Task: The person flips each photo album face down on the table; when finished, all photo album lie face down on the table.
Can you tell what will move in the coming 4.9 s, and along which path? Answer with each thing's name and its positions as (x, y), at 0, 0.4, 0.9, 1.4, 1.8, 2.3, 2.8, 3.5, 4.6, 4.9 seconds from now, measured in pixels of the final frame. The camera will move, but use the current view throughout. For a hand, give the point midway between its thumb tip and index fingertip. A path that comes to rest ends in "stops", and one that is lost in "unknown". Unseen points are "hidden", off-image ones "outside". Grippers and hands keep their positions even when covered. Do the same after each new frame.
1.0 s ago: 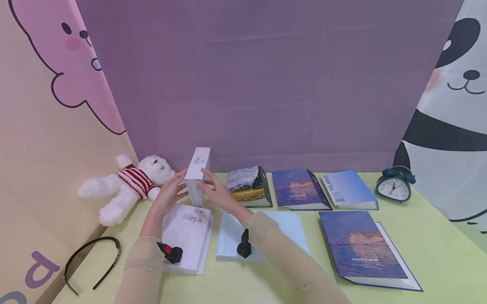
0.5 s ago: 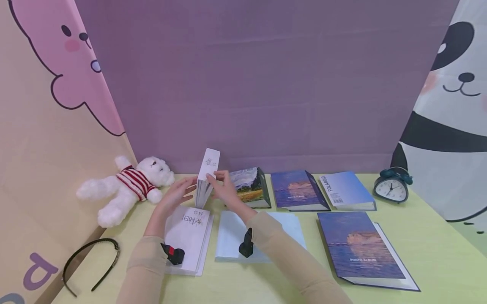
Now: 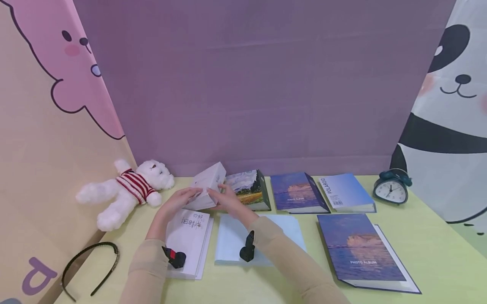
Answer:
left hand: (211, 188) (211, 191) (211, 193) (213, 194) (214, 193) (214, 193) (215, 192) (209, 193) (175, 219) (175, 225)
right hand: (224, 185) (223, 187) (221, 192) (222, 194) (225, 193) (225, 194) (231, 197) (234, 200) (207, 229) (212, 241)

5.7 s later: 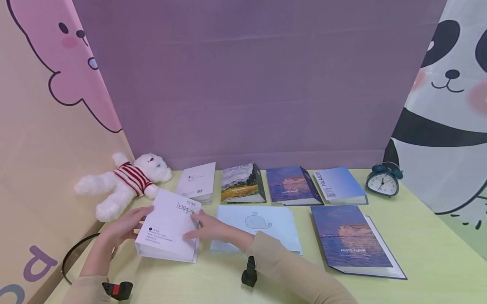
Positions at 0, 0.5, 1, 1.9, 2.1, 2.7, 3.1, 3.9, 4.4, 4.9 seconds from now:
large white photo album: (170, 225) (166, 222) (165, 220) (189, 214) (191, 216) (181, 226) (178, 226) (175, 229) stops
left hand: (168, 207) (167, 201) (165, 193) (192, 201) (196, 205) (196, 215) (195, 216) (198, 215) (210, 201) (224, 203)
right hand: (198, 222) (186, 213) (182, 207) (204, 198) (208, 201) (206, 217) (204, 221) (208, 220) (222, 208) (238, 207)

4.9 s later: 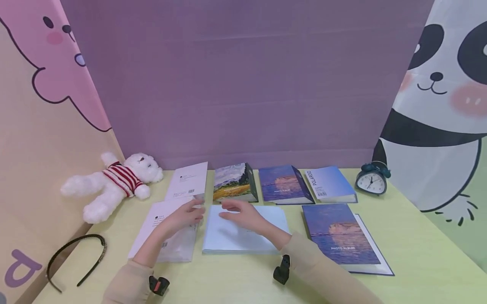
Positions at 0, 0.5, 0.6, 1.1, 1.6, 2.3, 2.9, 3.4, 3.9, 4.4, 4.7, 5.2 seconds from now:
light blue whale photo album: (247, 229) (247, 229) (247, 229) (247, 228) (249, 228) (247, 228) (251, 227) (252, 223) (249, 212) (247, 204) (245, 197) (241, 207)
left hand: (216, 203) (222, 212) (222, 212) (221, 209) (220, 207) (221, 202) (226, 199) (234, 207) (239, 210) (241, 207) (241, 202) (234, 211)
right hand: (230, 206) (235, 215) (235, 217) (234, 216) (232, 215) (226, 214) (236, 205) (242, 196) (249, 185) (256, 177) (262, 172) (271, 179)

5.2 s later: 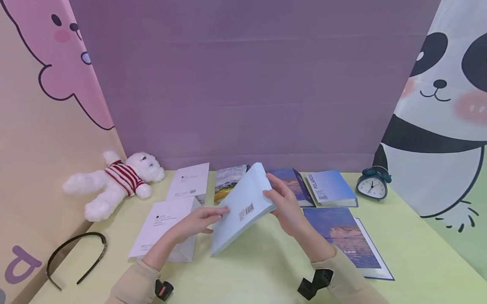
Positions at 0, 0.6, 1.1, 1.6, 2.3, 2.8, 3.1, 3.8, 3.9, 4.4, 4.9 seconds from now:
light blue whale photo album: (243, 208) (248, 219) (249, 226) (250, 229) stops
left hand: (236, 212) (239, 219) (239, 224) (236, 225) (235, 226) (236, 224) (240, 220) (282, 216) (289, 217) (314, 226) (320, 230)
right hand: (273, 181) (284, 195) (291, 212) (292, 222) (289, 226) (289, 226) (291, 225) (319, 212) (323, 214) (335, 226) (340, 234)

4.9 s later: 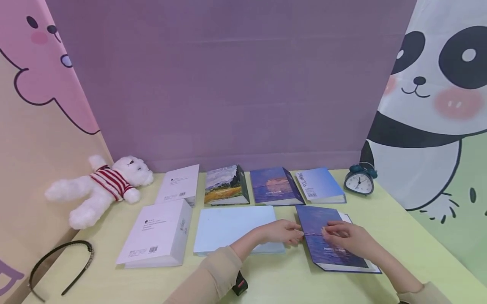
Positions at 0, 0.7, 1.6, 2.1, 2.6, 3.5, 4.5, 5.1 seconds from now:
large purple seascape photo album: (333, 239) (329, 233) (314, 219) (323, 213) (330, 214) (334, 229) (330, 232) (330, 232)
left hand: (310, 227) (309, 221) (303, 204) (317, 212) (322, 220) (318, 232) (316, 231) (301, 222)
right hand: (329, 230) (328, 224) (318, 207) (336, 198) (350, 197) (356, 215) (351, 225) (353, 221)

